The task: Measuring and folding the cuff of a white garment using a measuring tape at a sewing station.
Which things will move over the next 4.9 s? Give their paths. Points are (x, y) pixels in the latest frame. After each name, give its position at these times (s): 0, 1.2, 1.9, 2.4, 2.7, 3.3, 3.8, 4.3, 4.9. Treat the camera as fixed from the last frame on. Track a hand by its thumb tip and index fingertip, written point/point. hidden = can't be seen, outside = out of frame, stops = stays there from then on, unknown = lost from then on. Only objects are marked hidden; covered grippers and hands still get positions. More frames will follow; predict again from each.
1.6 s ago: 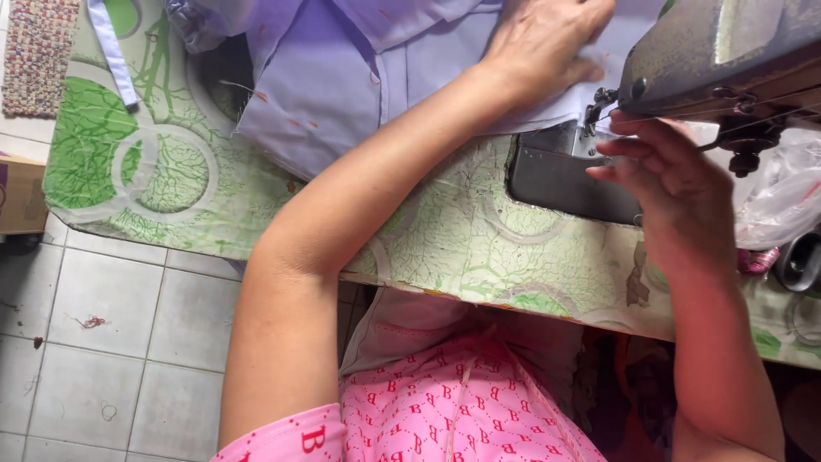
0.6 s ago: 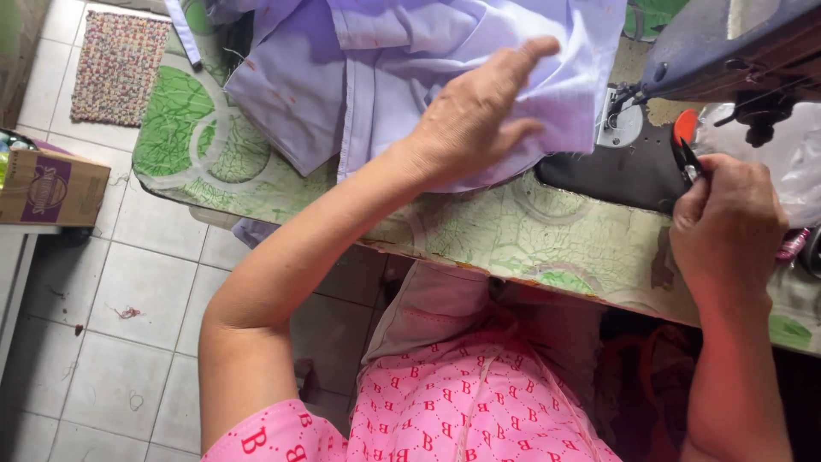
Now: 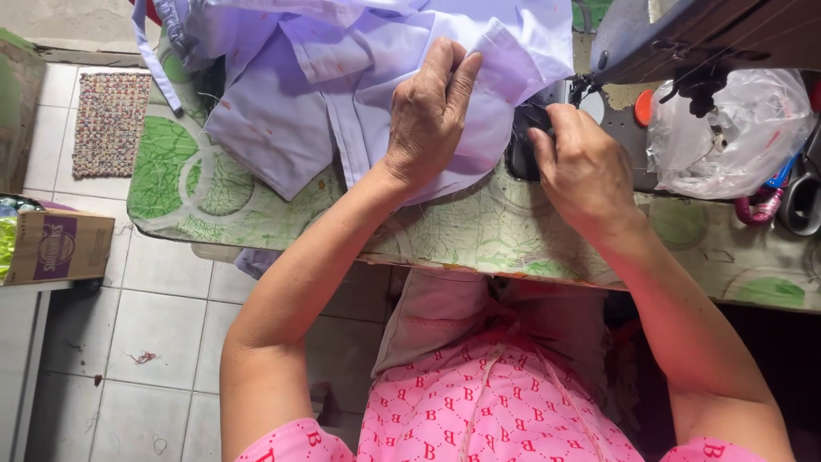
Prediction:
pale lavender-white garment: (378, 83) (411, 141) (420, 150) (421, 148) (425, 151) (429, 141) (432, 136) (426, 138) (435, 128)
dark thread snips: (538, 118) (677, 221) stops
left hand: (473, 61)/(462, 81) (363, 205)/(354, 202) (354, 227)/(365, 217) (345, 241)/(338, 224) (348, 254)/(346, 232) (359, 242)/(378, 221) (389, 229)/(394, 224) (378, 216)/(369, 210) (373, 202)/(380, 192)
right hand: (534, 134)/(547, 115) (482, 259)/(472, 223) (448, 255)/(465, 214) (539, 242)/(515, 203) (532, 243)/(522, 221) (557, 219)/(547, 203) (546, 207)/(545, 202) (556, 216)/(529, 190) (575, 180)/(564, 179)

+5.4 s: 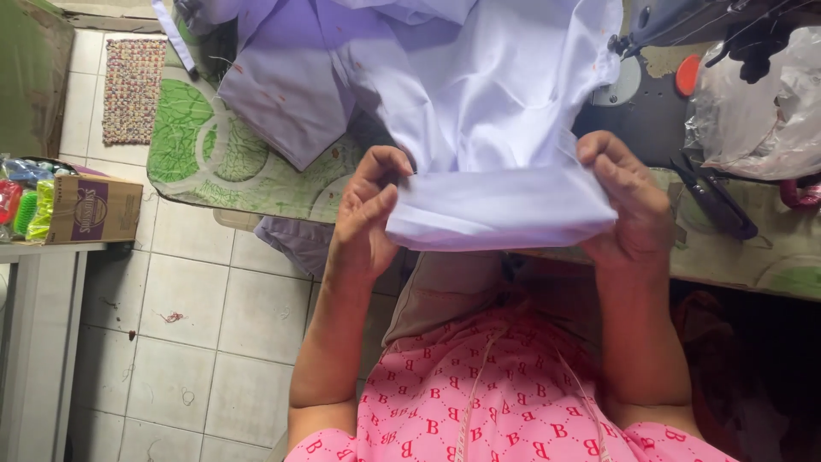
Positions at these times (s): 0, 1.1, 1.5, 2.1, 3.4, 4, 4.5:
pale lavender-white garment: (462, 90) (482, 87) (474, 57) (446, 49) (460, 68) (465, 75) (458, 116)
left hand: (391, 188)/(398, 171) (459, 88)/(472, 84) (443, 106)/(425, 127) (497, 184)/(506, 169) (454, 161)/(415, 145) (436, 127)/(419, 118) (437, 173)/(434, 184)
right hand: (602, 161)/(589, 159) (559, 197)/(546, 183) (618, 179)/(613, 179) (675, 159)/(655, 149) (620, 173)/(635, 162) (607, 165)/(646, 150) (619, 197)/(624, 195)

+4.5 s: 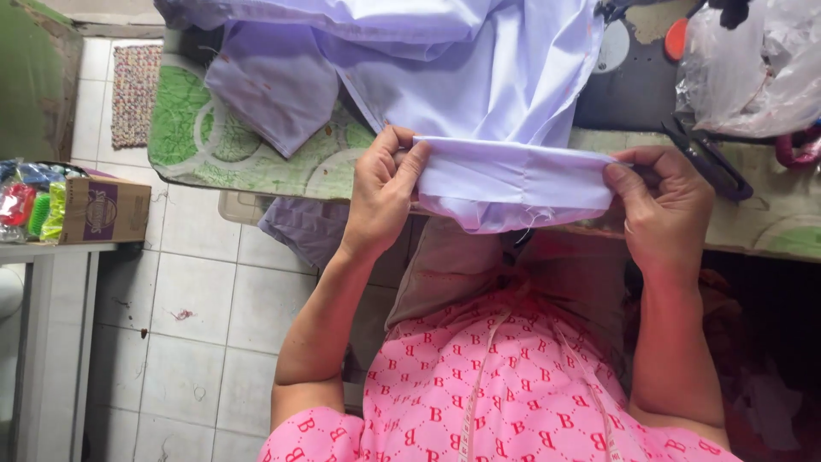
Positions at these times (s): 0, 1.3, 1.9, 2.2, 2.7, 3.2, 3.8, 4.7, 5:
pink measuring tape: (477, 379) (488, 377) (634, 343) (658, 292) (520, 301) (476, 370) (486, 370) (532, 394) (508, 232)
right hand: (611, 163)/(616, 160) (515, 291)/(514, 274) (620, 318)/(606, 301) (715, 234)/(712, 233) (627, 264)/(612, 244) (530, 314)/(504, 279) (513, 356)/(483, 331) (499, 286)/(485, 211) (579, 201)/(565, 192)

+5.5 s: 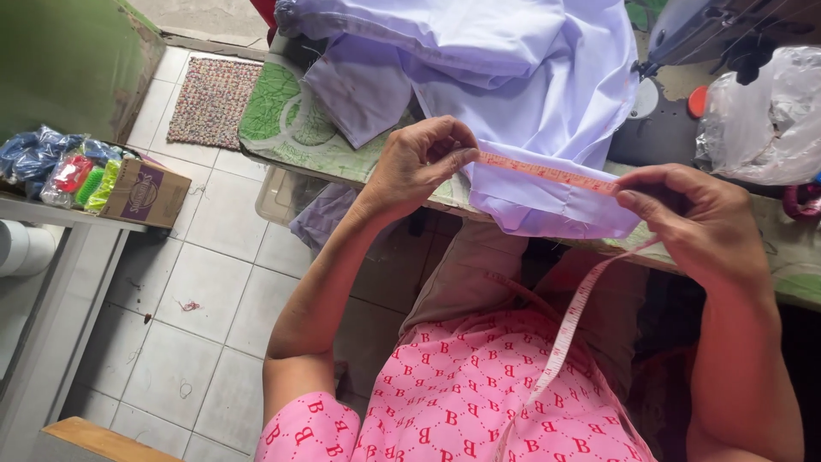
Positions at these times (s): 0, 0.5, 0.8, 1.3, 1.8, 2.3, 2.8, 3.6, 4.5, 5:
pale lavender-white garment: (488, 90) (492, 102) (488, 100) (491, 92) (488, 92) (485, 95) (489, 95) (484, 108) stops
pink measuring tape: (552, 173) (560, 179) (578, 179) (580, 176) (564, 185) (551, 199) (558, 196) (565, 202) stops
left hand: (478, 155)/(475, 157) (482, 149)/(485, 146) (473, 146)/(476, 145) (479, 143)/(478, 141) (467, 148)/(470, 144) (468, 157)/(487, 155) (467, 163)/(462, 165) (465, 179)/(471, 172) (464, 183)/(468, 178) (467, 183)/(470, 180)
right hand: (620, 197)/(620, 183) (640, 210)/(640, 198) (658, 208)/(658, 193) (664, 203)/(659, 180) (650, 202)/(648, 190) (643, 213)/(626, 200) (664, 216)/(641, 205) (661, 220)/(646, 205) (665, 228)/(642, 211) (659, 215)/(639, 205)

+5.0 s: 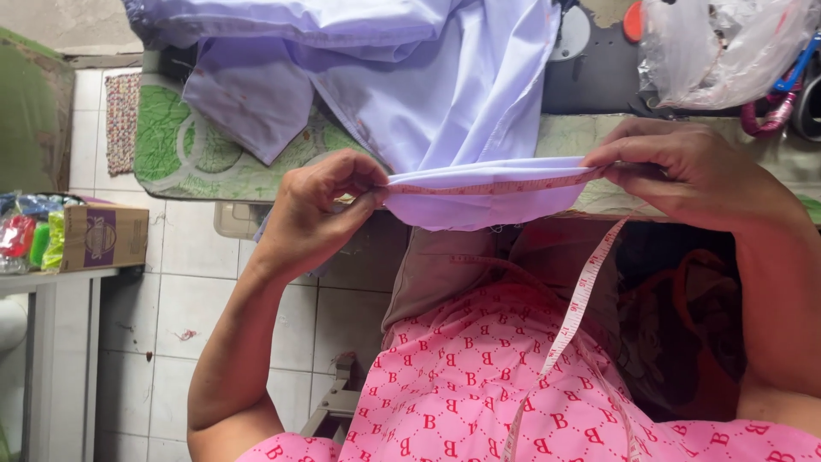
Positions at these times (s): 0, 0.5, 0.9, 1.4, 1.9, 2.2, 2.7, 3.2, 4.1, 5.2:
pale lavender-white garment: (404, 83) (402, 97) (446, 105) (481, 122) (449, 100) (419, 91) (413, 54) (440, 143) (450, 137) (459, 134)
pink measuring tape: (500, 187) (539, 199) (515, 381) stops
left hand: (385, 193)/(386, 191) (388, 182)/(374, 174) (414, 110)/(406, 80) (390, 27)/(445, 19) (391, 58)/(378, 55) (404, 166)/(390, 145) (334, 82)/(347, 71) (379, 227)/(400, 235) (459, 219)/(454, 236) (493, 209)/(482, 202)
right hand: (607, 175)/(583, 168) (644, 198)/(619, 198) (562, 201)/(559, 163) (644, 122)/(691, 131) (593, 161)/(627, 124) (596, 171)/(627, 153) (567, 61)/(590, 49) (599, 189)/(574, 178) (517, 213)/(514, 217) (523, 195)/(533, 150)

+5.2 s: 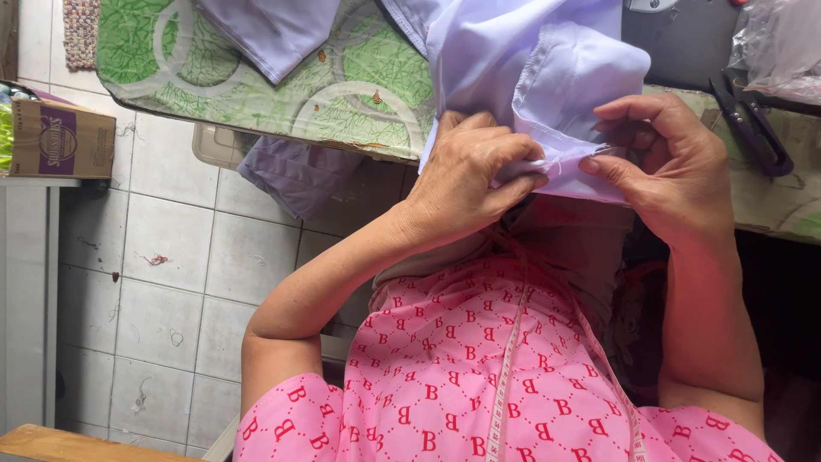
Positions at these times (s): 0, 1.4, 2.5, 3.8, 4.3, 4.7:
left hand: (544, 177)/(532, 166) (539, 180)/(593, 125) (475, 151)/(459, 148) (496, 160)/(482, 166) (481, 157)/(487, 161) (495, 140)/(491, 159)
right hand: (579, 165)/(604, 111) (569, 194)/(581, 184) (562, 169)/(557, 171) (524, 172)/(526, 168) (527, 199)/(535, 174) (567, 158)/(548, 156)

